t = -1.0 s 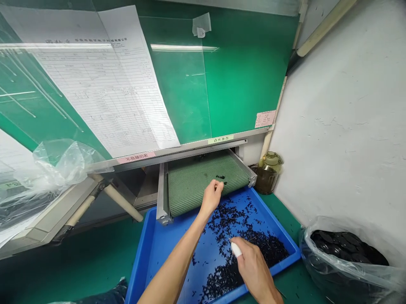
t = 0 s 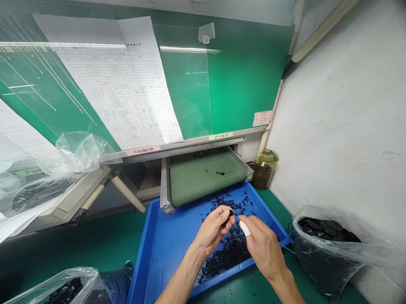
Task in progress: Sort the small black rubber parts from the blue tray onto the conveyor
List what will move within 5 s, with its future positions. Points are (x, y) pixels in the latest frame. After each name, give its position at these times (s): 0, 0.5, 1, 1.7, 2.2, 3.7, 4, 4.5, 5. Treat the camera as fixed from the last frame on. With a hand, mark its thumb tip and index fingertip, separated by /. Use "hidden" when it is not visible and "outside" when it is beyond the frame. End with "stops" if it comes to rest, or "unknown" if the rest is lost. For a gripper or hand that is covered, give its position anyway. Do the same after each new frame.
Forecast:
thin metal pick tool: (255, 230) (276, 239) (275, 257) hidden hidden outside outside outside outside
small black rubber cap: (222, 173) (222, 173) (222, 173) (224, 172) (230, 193) (227, 291) (232, 297) (236, 297) (236, 277)
left hand: (230, 210)/(232, 214) (230, 214)/(232, 216) (229, 215)/(232, 216) (227, 176)/(224, 176) (231, 190)/(230, 191) (228, 302)/(225, 277) outside/(229, 285) outside/(233, 288) (233, 276)/(232, 272)
right hand: (247, 225)/(238, 219) (246, 229)/(233, 222) (241, 225)/(233, 227) (251, 240)/(237, 228) (256, 235)/(244, 222) outside/(233, 298) outside/(237, 300) outside (250, 291)/(239, 293)

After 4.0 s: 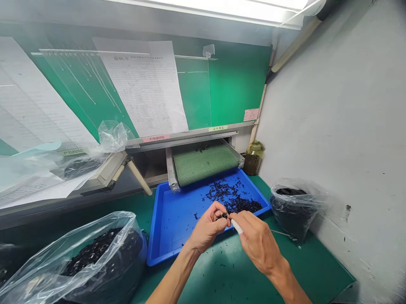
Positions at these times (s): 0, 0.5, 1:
thin metal pick tool: (274, 231) (275, 226) (269, 243)
left hand: (229, 221)/(224, 214) (232, 221)/(226, 216) (227, 210)/(226, 212)
right hand: (244, 225)/(229, 220) (244, 222)/(233, 222) (237, 220)/(230, 223)

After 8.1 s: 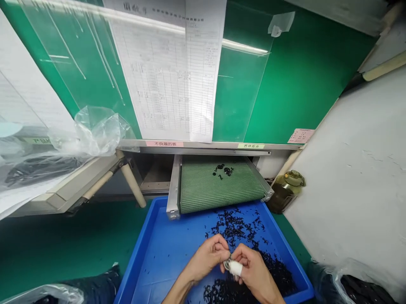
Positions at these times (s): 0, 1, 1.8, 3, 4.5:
black ring-shaped disc: (228, 263) (213, 235) (211, 240) (208, 234) (221, 241)
black ring-shaped disc: (227, 171) (227, 171) (227, 171) (227, 171) (225, 240)
left hand: (232, 253)/(228, 252) (214, 227)/(218, 230) (214, 228)/(214, 234) (211, 226)/(210, 228) (224, 238)/(220, 248)
right hand: (231, 265)/(233, 264) (234, 225)/(226, 221) (237, 183)/(236, 183) (239, 183)/(231, 179) (234, 244)/(224, 246)

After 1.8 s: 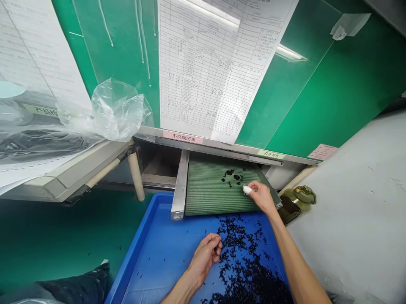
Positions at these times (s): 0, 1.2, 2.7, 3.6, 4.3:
black ring-shaped disc: (216, 248) (213, 241) (227, 251) (214, 250) (218, 254)
black ring-shaped disc: (237, 177) (237, 177) (231, 250) (214, 250) (217, 253)
black ring-shaped disc: (229, 172) (229, 172) (229, 172) (231, 178) (219, 249)
left hand: (221, 235)/(219, 241) (217, 233)/(215, 234) (232, 249)/(225, 258) (220, 235)/(221, 235) (221, 235)/(226, 241)
right hand: (248, 190)/(247, 189) (250, 190)/(242, 184) (241, 256)/(231, 257) (239, 182)/(229, 176) (232, 239)/(229, 237)

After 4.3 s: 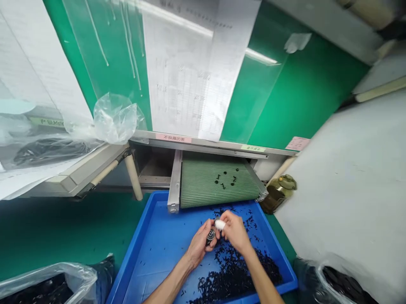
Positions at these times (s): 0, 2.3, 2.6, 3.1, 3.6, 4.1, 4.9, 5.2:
thin metal pick tool: hidden hidden hidden hidden (298, 282) (291, 282) (279, 289) (260, 244)
small black rubber cap: (233, 184) (233, 184) (238, 190) (248, 244) (241, 248) (234, 248) (230, 246) (213, 236)
left hand: (212, 221)/(218, 226) (238, 194)/(240, 190) (248, 195)/(248, 196) (255, 243)/(257, 245) (244, 246)/(245, 252) (236, 246)/(237, 253) (235, 247)/(235, 253) (218, 235)/(216, 234)

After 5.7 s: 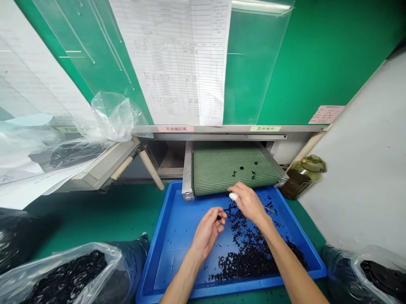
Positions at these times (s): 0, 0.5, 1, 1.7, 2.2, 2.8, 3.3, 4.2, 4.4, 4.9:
thin metal pick tool: (265, 208) (281, 244) (283, 244) (284, 174) hidden hidden (294, 258) (281, 244) (274, 259) hidden
small black rubber cap: (219, 218) hidden hidden (223, 227) hidden hidden hidden hidden hidden hidden
small black rubber cap: (230, 189) (227, 219) (236, 224) (226, 223) hidden hidden hidden hidden hidden hidden
small black rubber cap: (256, 163) (256, 163) (256, 163) (256, 163) (242, 189) (241, 228) (240, 231) (236, 232) (240, 233) (226, 233)
small black rubber cap: (241, 168) (241, 168) (241, 168) (241, 168) (241, 168) (241, 168) (241, 168) (241, 168) (241, 168) (248, 177)
left hand: (219, 208)/(223, 210) (225, 215)/(229, 216) (234, 222)/(234, 223) (226, 218)/(227, 219) (229, 211)/(233, 213) (240, 229)/(240, 228) (239, 231)/(242, 226) (235, 231)/(235, 227) (237, 230)/(235, 226) (227, 229)/(227, 228)
right hand: (241, 196)/(228, 191) (250, 228)/(234, 217) (252, 233)/(240, 230) (270, 174)/(263, 168) (247, 193)/(241, 190) (253, 234)/(241, 228) (265, 246)/(246, 232) (250, 238)/(241, 239) (247, 237)/(239, 237) (256, 181)/(249, 172)

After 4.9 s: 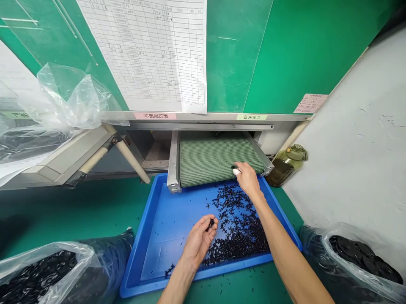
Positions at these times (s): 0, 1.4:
small black rubber cap: (233, 167) (218, 243)
left hand: (213, 219)/(213, 218) (218, 233)/(221, 234)
right hand: (241, 171)/(235, 163) (242, 247)/(226, 240)

